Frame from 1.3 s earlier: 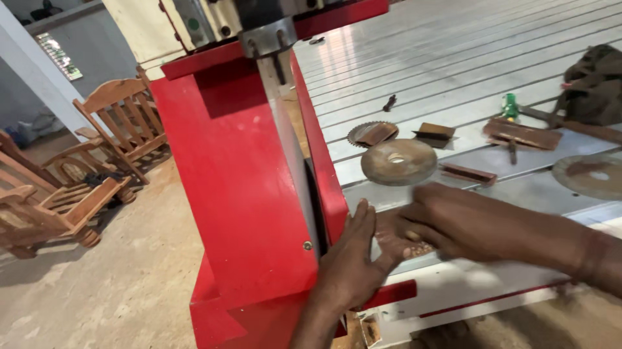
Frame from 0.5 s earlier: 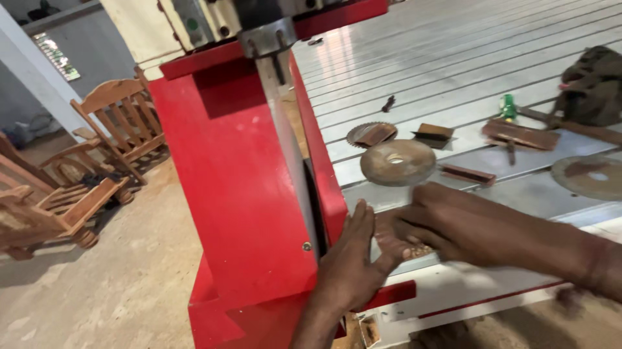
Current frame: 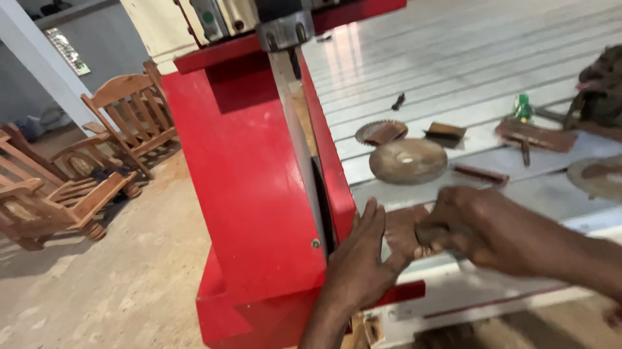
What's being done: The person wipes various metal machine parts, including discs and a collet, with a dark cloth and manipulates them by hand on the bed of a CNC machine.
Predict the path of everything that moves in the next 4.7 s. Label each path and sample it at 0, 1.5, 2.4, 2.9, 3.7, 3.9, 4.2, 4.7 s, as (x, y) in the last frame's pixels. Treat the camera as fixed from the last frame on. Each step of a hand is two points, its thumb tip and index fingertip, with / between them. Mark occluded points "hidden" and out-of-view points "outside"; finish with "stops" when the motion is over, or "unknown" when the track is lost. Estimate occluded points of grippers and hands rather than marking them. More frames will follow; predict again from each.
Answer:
small cylindrical metal collet: (427, 235) (419, 236) (427, 234) (395, 219) (395, 222) (421, 239) (397, 219) (424, 237)
right hand: (436, 243)/(420, 236) (422, 241)/(419, 232) (436, 243)/(428, 232) (401, 228)/(395, 215) (400, 229)/(397, 223) (430, 248)/(424, 238) (404, 235)/(411, 225) (432, 245)/(420, 230)

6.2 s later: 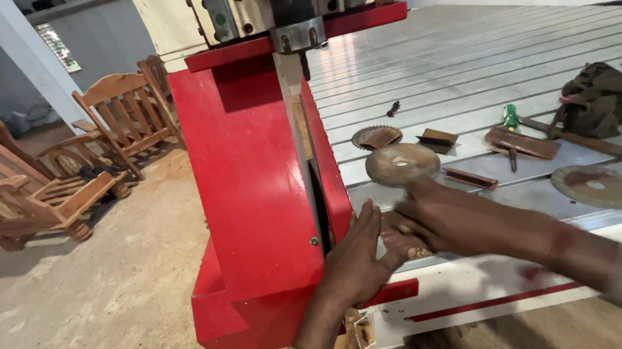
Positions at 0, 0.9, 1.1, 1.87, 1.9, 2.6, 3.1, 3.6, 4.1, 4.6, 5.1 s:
small cylindrical metal collet: (398, 222) (427, 233) (392, 215) (390, 213) (387, 213) (405, 215) (395, 211) (422, 230) (425, 232) (401, 211) (402, 214)
right hand: (413, 238)/(406, 224) (433, 241)/(425, 230) (403, 233)/(409, 221) (399, 230)/(407, 219) (396, 226)/(406, 219) (416, 227)/(412, 218) (401, 225)/(408, 214) (430, 233)/(430, 226) (432, 238)/(419, 223) (408, 219)/(415, 217) (403, 220)/(397, 205)

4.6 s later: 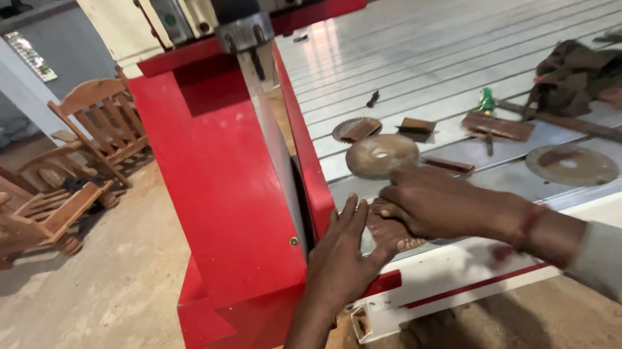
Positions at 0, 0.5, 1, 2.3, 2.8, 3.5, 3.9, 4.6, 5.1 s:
small cylindrical metal collet: (381, 207) (381, 209) (383, 212) (421, 230) (399, 213) (414, 226) (416, 226) (390, 216) (413, 225)
right hand: (388, 214)/(395, 211) (381, 215)/(376, 200) (390, 216)/(397, 214) (419, 234)/(414, 220) (415, 228)/(400, 207) (419, 233)/(402, 214) (417, 230)/(404, 213) (409, 226)/(407, 219) (420, 233)/(410, 217)

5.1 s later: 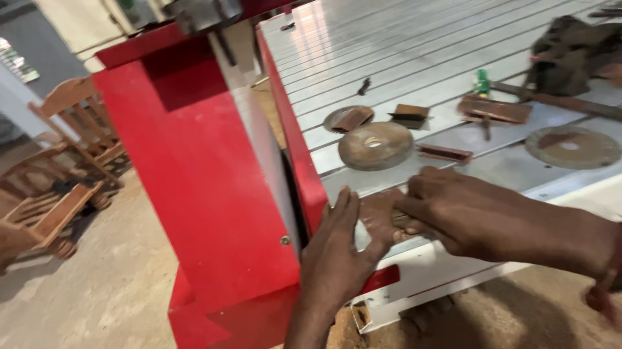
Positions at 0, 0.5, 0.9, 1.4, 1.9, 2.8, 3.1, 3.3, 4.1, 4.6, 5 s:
small cylindrical metal collet: (401, 218) (384, 206) (389, 206) (358, 199) (370, 207) (402, 216) (366, 202) (387, 206) (360, 193) (373, 192) (379, 185)
right hand: (409, 226)/(398, 211) (385, 217)/(377, 203) (394, 215)/(378, 203) (366, 204)/(367, 196) (380, 215)/(392, 210) (400, 222)/(395, 207) (362, 210)/(364, 203) (391, 216)/(375, 203) (365, 202)/(351, 186) (376, 197)/(366, 185) (382, 183)/(374, 177)

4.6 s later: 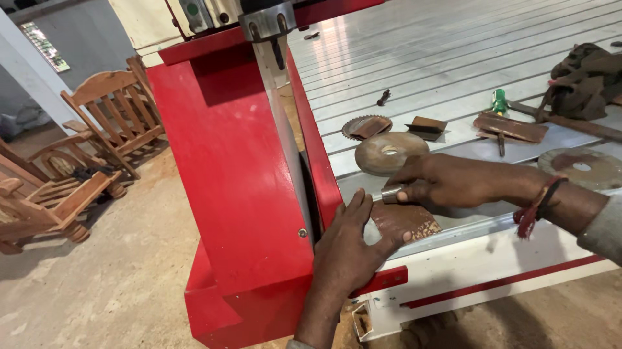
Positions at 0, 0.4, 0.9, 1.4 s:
small cylindrical metal collet: (394, 195) (400, 189) (405, 191) (408, 201)
right hand: (398, 199)/(387, 188) (404, 187)/(395, 181) (415, 186)/(397, 184) (415, 199)/(401, 192)

